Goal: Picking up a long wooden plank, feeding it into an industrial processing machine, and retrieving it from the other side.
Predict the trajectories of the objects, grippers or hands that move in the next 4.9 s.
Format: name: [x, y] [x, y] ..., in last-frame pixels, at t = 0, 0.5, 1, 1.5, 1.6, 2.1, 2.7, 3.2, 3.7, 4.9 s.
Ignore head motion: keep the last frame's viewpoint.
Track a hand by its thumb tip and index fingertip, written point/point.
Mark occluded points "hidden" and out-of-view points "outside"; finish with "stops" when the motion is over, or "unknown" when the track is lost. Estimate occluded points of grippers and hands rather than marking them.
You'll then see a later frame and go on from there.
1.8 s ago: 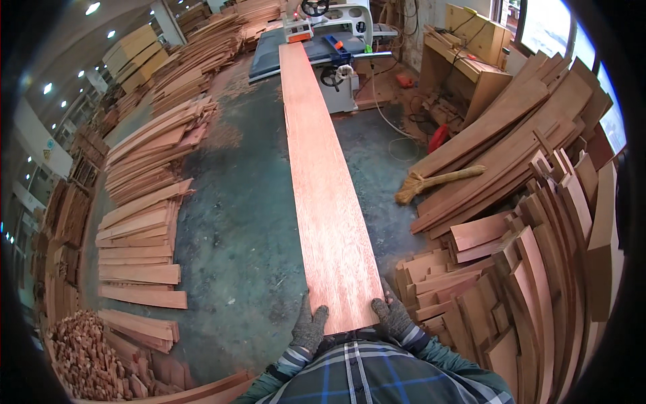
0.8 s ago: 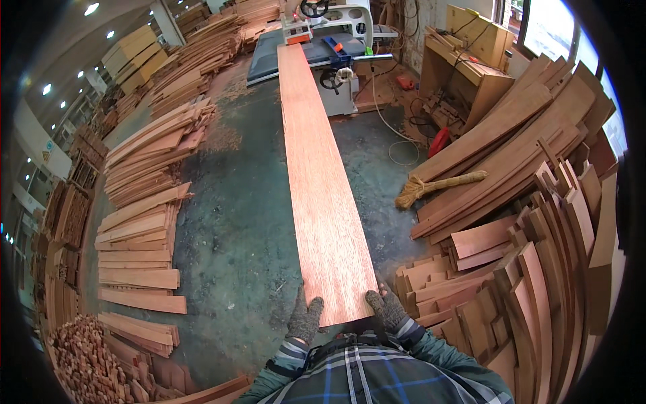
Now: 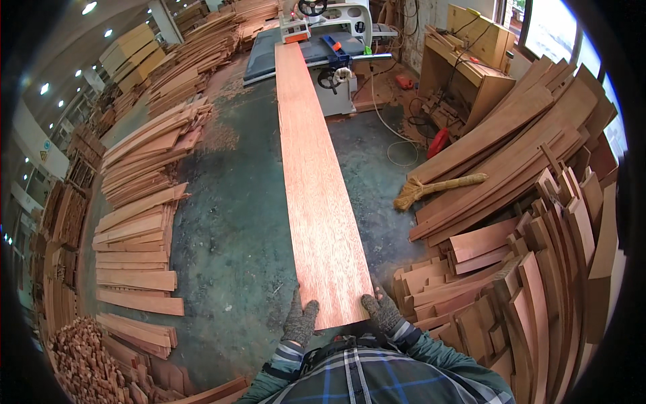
long wooden plank: [309, 160] [306, 140] [302, 105] [293, 76] [290, 71] [285, 49] [290, 35] [284, 30] [290, 28] [290, 28]
left hand: [316, 304]/[298, 289] [307, 263]/[292, 250] [298, 207]/[285, 200] [293, 167]/[283, 164] [294, 158]/[283, 156] [290, 123]/[281, 127] [301, 106]/[297, 94] [296, 89]/[293, 78] [282, 90]/[276, 82] [251, 178]/[252, 181]
right hand: [364, 296]/[368, 277] [353, 266]/[355, 253] [338, 203]/[348, 188] [330, 159]/[337, 154] [329, 151]/[334, 144] [322, 127]/[326, 119] [310, 100]/[314, 99] [309, 80]/[310, 84] [319, 106]/[321, 114] [263, 115]/[266, 118]

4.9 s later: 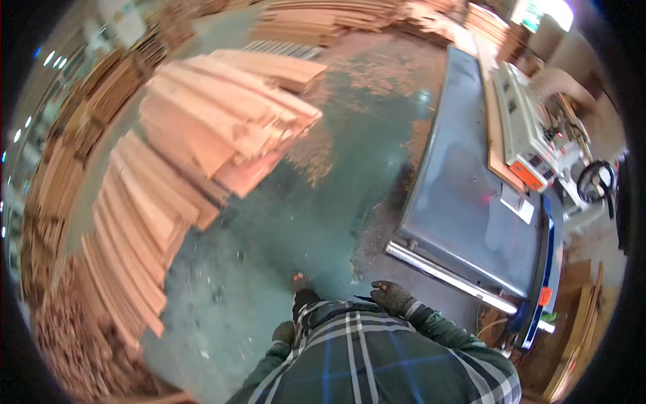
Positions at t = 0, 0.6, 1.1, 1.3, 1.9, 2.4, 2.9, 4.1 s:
long wooden plank: [492, 101] [492, 101] [492, 101] [492, 101] [492, 101] [492, 101] [492, 101] [452, 64]
left hand: [296, 327]/[294, 328] [272, 234]/[274, 227] [301, 163]/[301, 166] [316, 162]/[320, 162] [365, 85]/[363, 89] [380, 74]/[378, 77] [447, 67]/[448, 66] [449, 37]/[450, 43]
right hand: [373, 293]/[373, 286] [346, 218]/[344, 215] [381, 163]/[382, 164] [396, 154]/[395, 158] [410, 74]/[413, 80] [444, 52]/[445, 55] [474, 71]/[483, 74] [449, 81]/[460, 83]

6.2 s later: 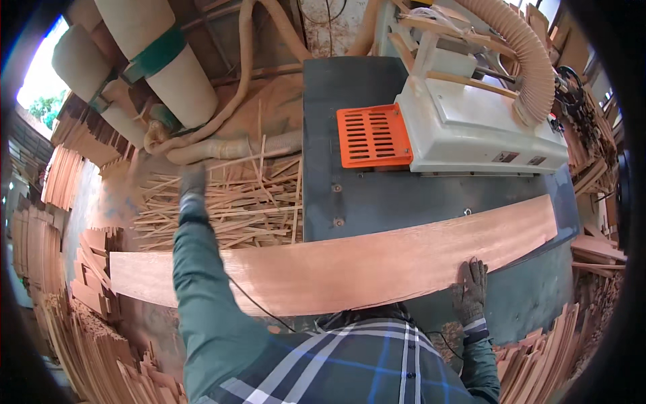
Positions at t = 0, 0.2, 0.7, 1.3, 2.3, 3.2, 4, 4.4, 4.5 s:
long wooden plank: [338, 275] [349, 272] [422, 261] [487, 223] [574, 206] [560, 199] [570, 196] [563, 188] [575, 187]
left hand: [205, 164]/[191, 163] [147, 231]/[133, 228] [220, 247]/[213, 239] [390, 305]/[386, 295] [576, 248]/[573, 240] [563, 207]/[560, 193] [582, 212]/[581, 205] [573, 205]/[569, 205] [575, 197]/[571, 197]
right hand: [454, 285]/[466, 264] [454, 283]/[465, 264] [449, 288]/[460, 269] [482, 313]/[478, 305] [552, 285]/[549, 281] [578, 224]/[572, 224] [580, 189]/[575, 192] [584, 179]/[580, 180] [587, 177]/[582, 176]

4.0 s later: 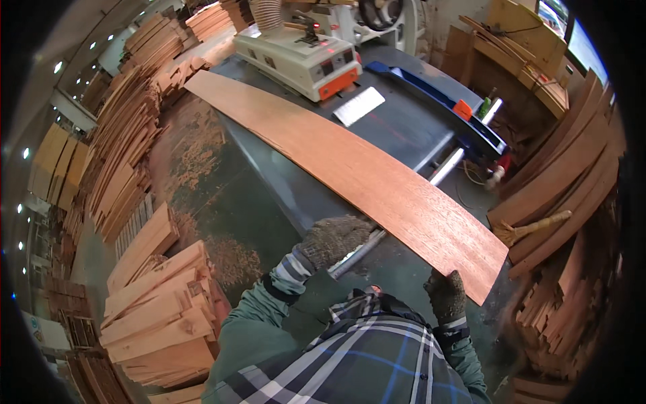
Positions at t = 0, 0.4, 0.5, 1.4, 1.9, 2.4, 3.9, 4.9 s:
long wooden plank: [328, 154] [393, 200] [406, 211] [414, 214] [417, 215] [396, 199] [331, 192] [331, 192]
orange tape measure: [462, 109] [462, 109] [462, 109] [462, 109] [462, 109] [462, 109] [456, 108] [470, 256]
left hand: [360, 241]/[367, 224] [404, 264]/[406, 264] [410, 246]/[417, 252] [459, 274]/[459, 280] [455, 281]/[455, 286] [453, 309]/[454, 311] [404, 308]/[390, 304] [450, 306]/[446, 305]
right hand: [457, 276]/[442, 269] [518, 327]/[511, 319] [529, 334]/[522, 321] [494, 305]/[479, 304] [561, 333]/[565, 330] [556, 319]/[551, 313] [459, 109]/[456, 94] [473, 261]/[459, 252]

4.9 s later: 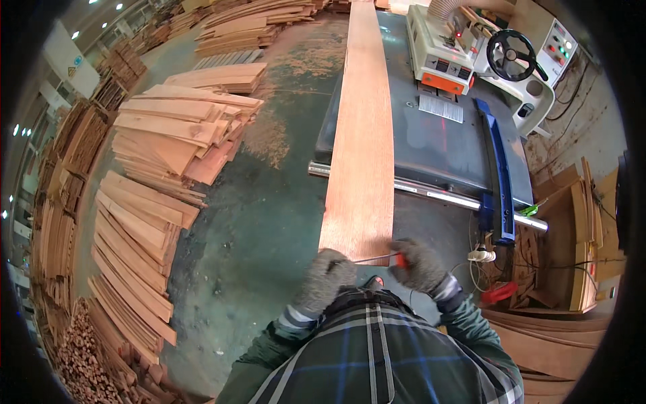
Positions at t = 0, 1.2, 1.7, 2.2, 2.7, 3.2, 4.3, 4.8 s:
long wooden plank: [364, 126] [316, 169] [317, 166] [322, 157] [324, 162] [319, 157] [326, 127] [359, 115]
orange tape measure: [401, 260] [430, 233] [420, 176] [417, 152] [420, 153] [421, 153] [425, 176] [506, 214]
left hand: [347, 264]/[345, 261] [285, 343]/[276, 325] [269, 360]/[270, 348] [259, 362]/[273, 357] [260, 366]/[275, 361] [257, 359]/[268, 354] [260, 331]/[257, 321] [312, 234]/[327, 234]
right hand: [399, 268]/[397, 248] [429, 216]/[427, 218] [414, 160]/[413, 163] [404, 139]/[407, 141] [407, 142]/[409, 142] [407, 145]/[408, 144] [421, 159]/[421, 161] [508, 199]/[510, 201]

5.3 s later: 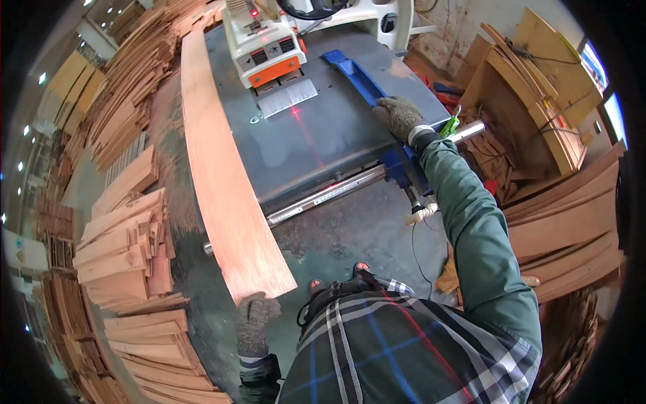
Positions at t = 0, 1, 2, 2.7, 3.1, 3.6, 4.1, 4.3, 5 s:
long wooden plank: [214, 162] [214, 169] [215, 168] [210, 163] [206, 157] [214, 168] [244, 185] [259, 201] [320, 244]
orange tape measure: [409, 147] [389, 126] stops
small white handwheel: [421, 213] [413, 218] stops
blue guide fence: [373, 93] [379, 113] [378, 114] [375, 109] stops
left hand: [262, 303]/[265, 297] [275, 269]/[264, 254] [273, 269]/[264, 255] [279, 267]/[267, 254] [265, 271]/[251, 257] [240, 266]/[242, 261] [303, 300]/[307, 293] [324, 323]/[330, 319] [384, 351]/[386, 350]
right hand: [380, 111]/[384, 104] [427, 207]/[415, 214] [424, 205]/[415, 212] [450, 181]/[459, 169] [447, 180]/[438, 176] [399, 255]/[393, 266] [337, 308]/[329, 302] [364, 335]/[356, 328] [386, 399]/[383, 384]

